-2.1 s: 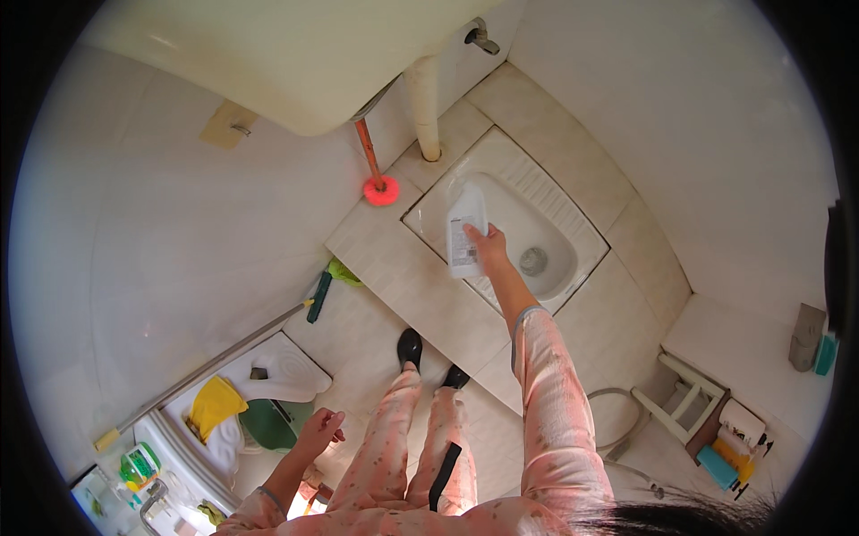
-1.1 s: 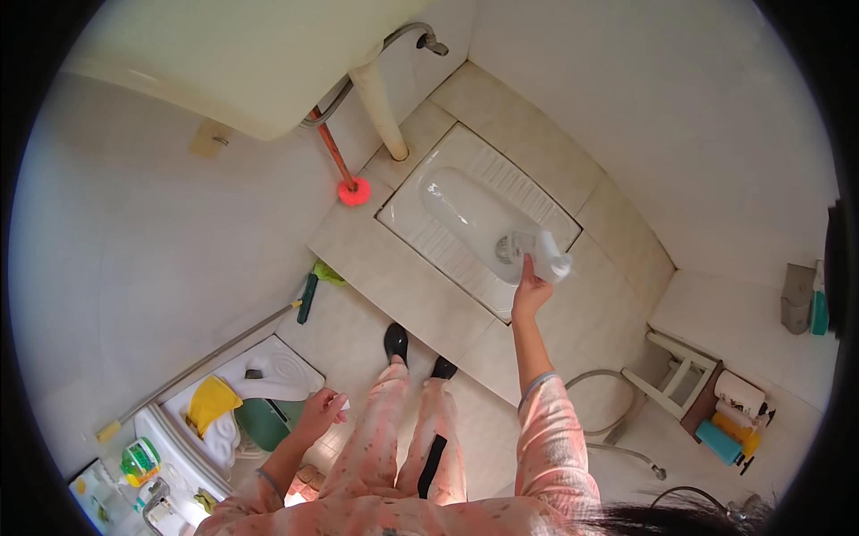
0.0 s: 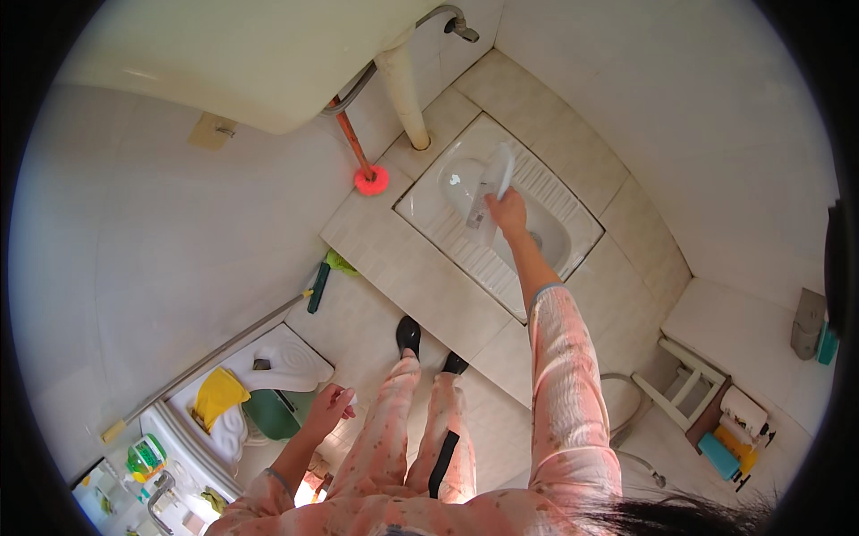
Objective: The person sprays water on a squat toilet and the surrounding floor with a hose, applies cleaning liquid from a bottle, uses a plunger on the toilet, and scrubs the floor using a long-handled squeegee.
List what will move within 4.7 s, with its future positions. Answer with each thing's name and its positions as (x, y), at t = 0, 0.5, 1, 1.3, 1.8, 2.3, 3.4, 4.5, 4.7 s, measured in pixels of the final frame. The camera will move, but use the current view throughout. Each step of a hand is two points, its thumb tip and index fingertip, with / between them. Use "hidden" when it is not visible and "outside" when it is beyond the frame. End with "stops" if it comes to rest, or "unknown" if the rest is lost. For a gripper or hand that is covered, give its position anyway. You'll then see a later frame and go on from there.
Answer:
white cleaner bottle: (491, 196) (524, 225) (569, 264) (526, 174) (598, 256) (505, 335) (486, 345) (564, 367) (576, 357)
small white bottle cap: (352, 399) (357, 396) (359, 396) (354, 394) (363, 398) (363, 402) (355, 407) (375, 413) (390, 414)
left hand: (350, 392)/(350, 397) (359, 388)/(357, 394) (359, 389)/(357, 395) (353, 388)/(352, 393) (363, 392)/(360, 396) (373, 401)/(368, 403) (361, 407)/(356, 407) (384, 414)/(378, 415) (398, 413)/(392, 415)
right hand: (488, 196)/(499, 196) (526, 220)/(532, 221) (570, 254)/(575, 258) (532, 174)/(538, 177) (596, 254)/(601, 253) (511, 329)/(515, 326) (483, 345)/(491, 342) (561, 368)/(567, 368) (575, 359)/(578, 358)

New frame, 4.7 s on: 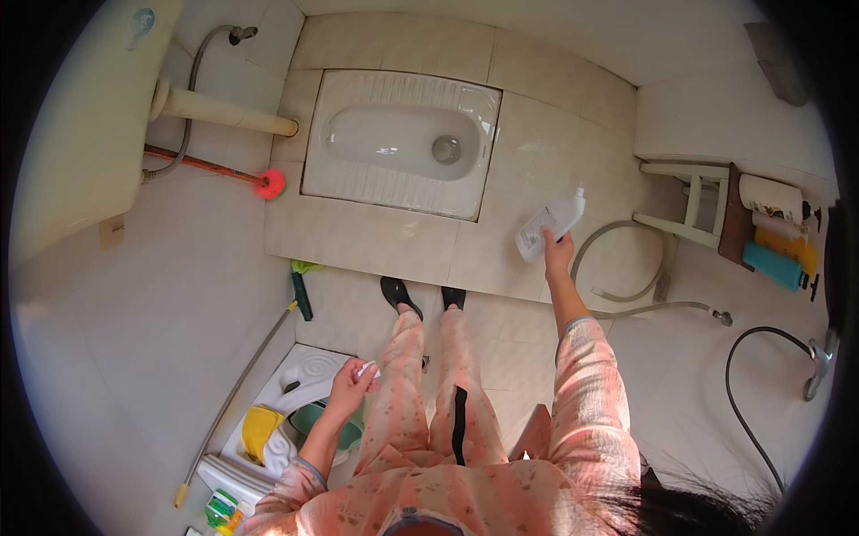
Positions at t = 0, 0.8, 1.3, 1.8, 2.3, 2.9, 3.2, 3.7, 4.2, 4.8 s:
white cleaner bottle: (548, 226) (460, 210) (426, 168) (358, 163) (492, 174) (505, 167) (511, 172) (414, 172) (463, 177) (436, 329)
small white bottle cap: (368, 370) (351, 369) (335, 364) hidden hidden hidden (348, 367) (347, 367) (349, 367) (371, 366)
left hand: (373, 366)/(372, 370) (358, 366)/(357, 369) (340, 360)/(340, 364) (333, 357)/(335, 363) (348, 361)/(350, 366) (346, 359)/(349, 364) (350, 361)/(352, 366) (348, 362)/(352, 366) (355, 365)/(353, 363) (386, 385)/(362, 349)
right hand: (546, 228)/(552, 226) (463, 208)/(471, 201) (430, 156)/(434, 156) (357, 143)/(363, 144) (471, 168)/(476, 161) (482, 143)/(485, 134) (493, 155)/(496, 149) (401, 162)/(410, 159) (465, 183)/(471, 171) (445, 353)/(441, 326)

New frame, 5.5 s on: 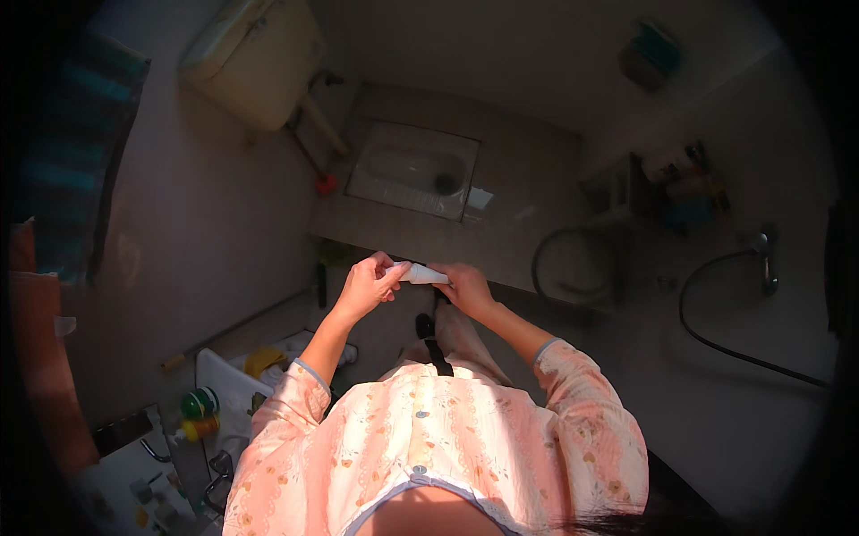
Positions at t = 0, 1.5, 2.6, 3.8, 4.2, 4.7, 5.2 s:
white cleaner bottle: (427, 275) (641, 278) (639, 277) (675, 186) (689, 198) stops
small white bottle cap: (401, 272) (595, 260) (640, 269) hidden hidden hidden hidden
red toilet brush with long handle: (310, 158) (310, 158) (310, 158) (310, 158) (310, 158) (312, 164) (308, 224)
left hand: (408, 267)/(402, 270) (653, 284)/(665, 249) (638, 282)/(637, 263) (480, 348)/(453, 330) (346, 271)/(333, 245) (310, 162)/(311, 159) (305, 247)/(301, 246)
right hand: (439, 285)/(434, 267) (607, 293)/(608, 279) (614, 287)/(616, 271) (657, 186)/(657, 196) (625, 251)/(631, 254) (510, 323)/(512, 323) (494, 324)/(489, 326)

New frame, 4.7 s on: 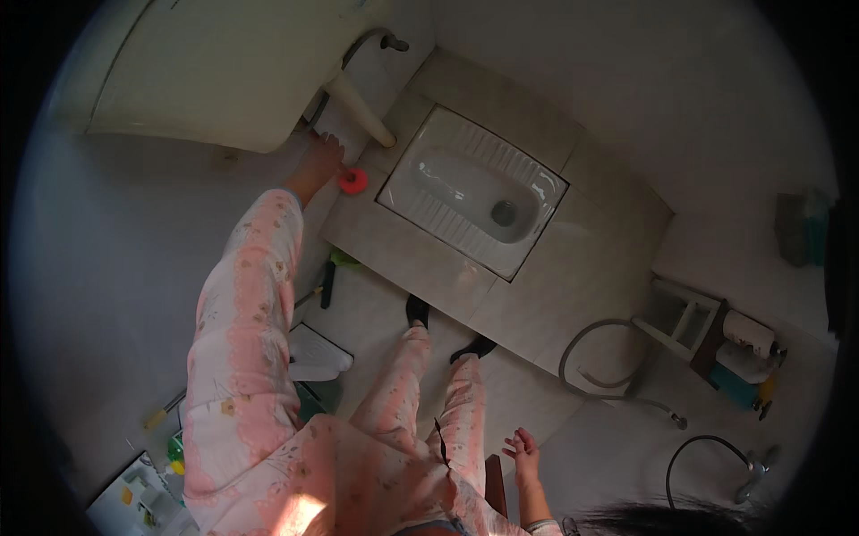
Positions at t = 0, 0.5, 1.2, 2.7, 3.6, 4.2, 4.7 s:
red toilet brush with long handle: (336, 161) (321, 242) (341, 259) (373, 197) (378, 194) (387, 199) (392, 179)
left hand: (334, 160)/(336, 152) (309, 278)/(305, 269) (325, 306)/(316, 304) (344, 249)/(335, 249) (347, 242)/(338, 239) (354, 234)/(345, 229) (356, 205)/(347, 201)
right hand: (520, 437)/(521, 430) (503, 421)/(497, 418) (492, 425)/(484, 423) (468, 412)/(461, 409) (473, 412)/(465, 408) (478, 411)/(470, 407) (480, 415)/(472, 411)

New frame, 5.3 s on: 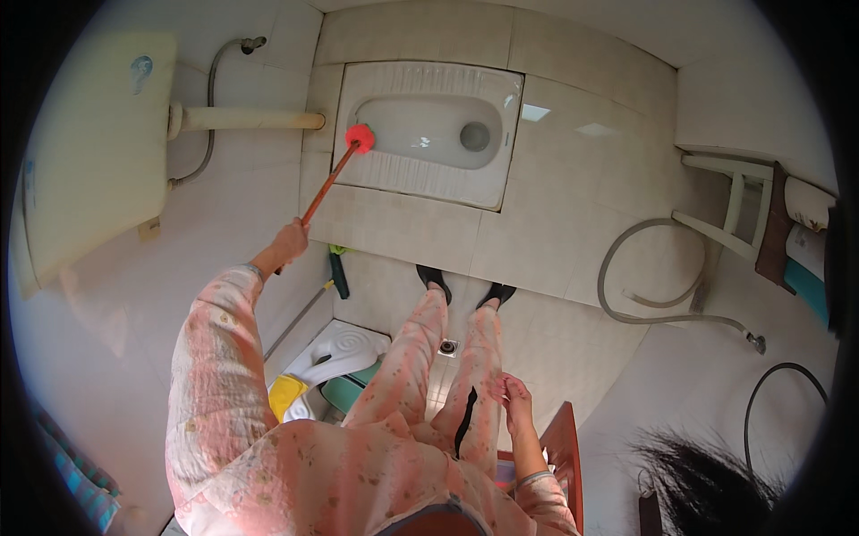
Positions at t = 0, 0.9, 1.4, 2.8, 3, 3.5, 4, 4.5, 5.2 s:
red toilet brush with long handle: (327, 186) (342, 180) (373, 188) (402, 155) (419, 166) (409, 168) (382, 160) (333, 150) (384, 154)
left hand: (312, 227)/(304, 230) (331, 216)/(320, 222) (344, 220)/(333, 221) (352, 177)/(345, 170) (378, 190)/(370, 183) (363, 191)/(353, 185) (330, 181)/(320, 173) (281, 172)/(269, 169) (397, 180)/(398, 187)
right hand: (511, 381)/(502, 376) (511, 378)/(503, 374) (508, 379)/(500, 375) (504, 373)/(495, 367) (499, 378)/(491, 371) (503, 375)/(495, 370) (500, 382)/(491, 376) (493, 374)/(485, 368) (488, 374)/(479, 370)

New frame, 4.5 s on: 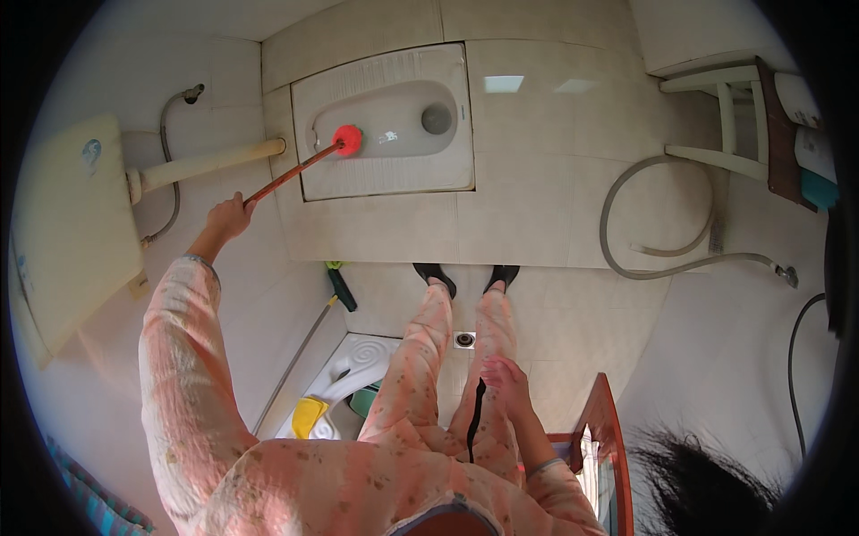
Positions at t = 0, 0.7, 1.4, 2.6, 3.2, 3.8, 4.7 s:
red toilet brush with long handle: (293, 172) (336, 163) (394, 171) (411, 171) (401, 128) (402, 128) (385, 150)
left hand: (249, 205)/(237, 205) (355, 185)/(359, 190) (395, 218)/(392, 220) (376, 216)/(384, 196) (390, 150)/(393, 145) (384, 141)/(381, 141) (329, 190)/(346, 161)
right hand: (501, 363)/(492, 358) (496, 364)/(487, 361) (508, 357)/(498, 355) (508, 358)/(498, 354) (502, 352)/(493, 349) (518, 351)/(506, 348) (506, 358)/(497, 354)

